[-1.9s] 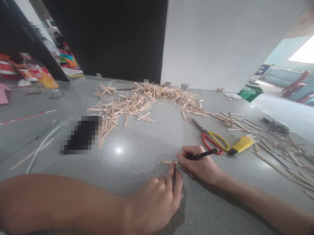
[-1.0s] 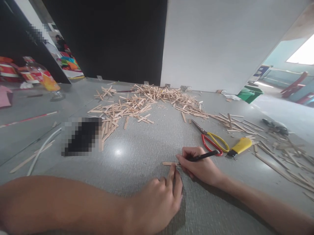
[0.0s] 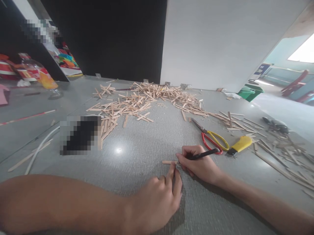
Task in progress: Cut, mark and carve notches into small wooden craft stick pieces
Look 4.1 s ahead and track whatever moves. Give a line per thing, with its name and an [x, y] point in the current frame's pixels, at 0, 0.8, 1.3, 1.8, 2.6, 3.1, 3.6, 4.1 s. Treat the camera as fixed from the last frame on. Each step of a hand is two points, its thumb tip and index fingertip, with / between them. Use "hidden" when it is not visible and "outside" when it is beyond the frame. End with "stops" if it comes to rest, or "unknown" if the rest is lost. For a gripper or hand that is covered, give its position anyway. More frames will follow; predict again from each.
black pen: [198, 156] [199, 156] [198, 156] [198, 155] [198, 155] [198, 155] [200, 178] [200, 171]
right hand: [175, 156]/[187, 166] [175, 155]/[187, 165] [175, 155]/[187, 165] [176, 156]/[188, 165] [177, 156]/[189, 165] [178, 155]/[190, 164] [176, 163]/[178, 168] [178, 157]/[178, 161]

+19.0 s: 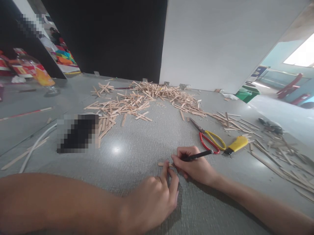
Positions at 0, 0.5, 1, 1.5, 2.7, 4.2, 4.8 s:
black pen: [192, 157] [192, 157] [192, 158] [197, 154] [187, 153] [186, 141] [185, 141]
small wooden craft stick: [168, 164] [168, 164] [168, 165] [168, 165] [178, 167] [175, 170] hidden
left hand: [170, 191]/[173, 171] [170, 191]/[173, 171] [170, 191]/[173, 171] [169, 191]/[172, 172] [185, 149]/[180, 158] [165, 168]/[165, 170] [153, 202]/[154, 206]
right hand: [170, 157]/[182, 166] [170, 157]/[183, 167] [170, 158]/[183, 167] [172, 152]/[181, 162] [179, 154]/[175, 140] [181, 138]/[176, 139] [182, 138]/[176, 139]

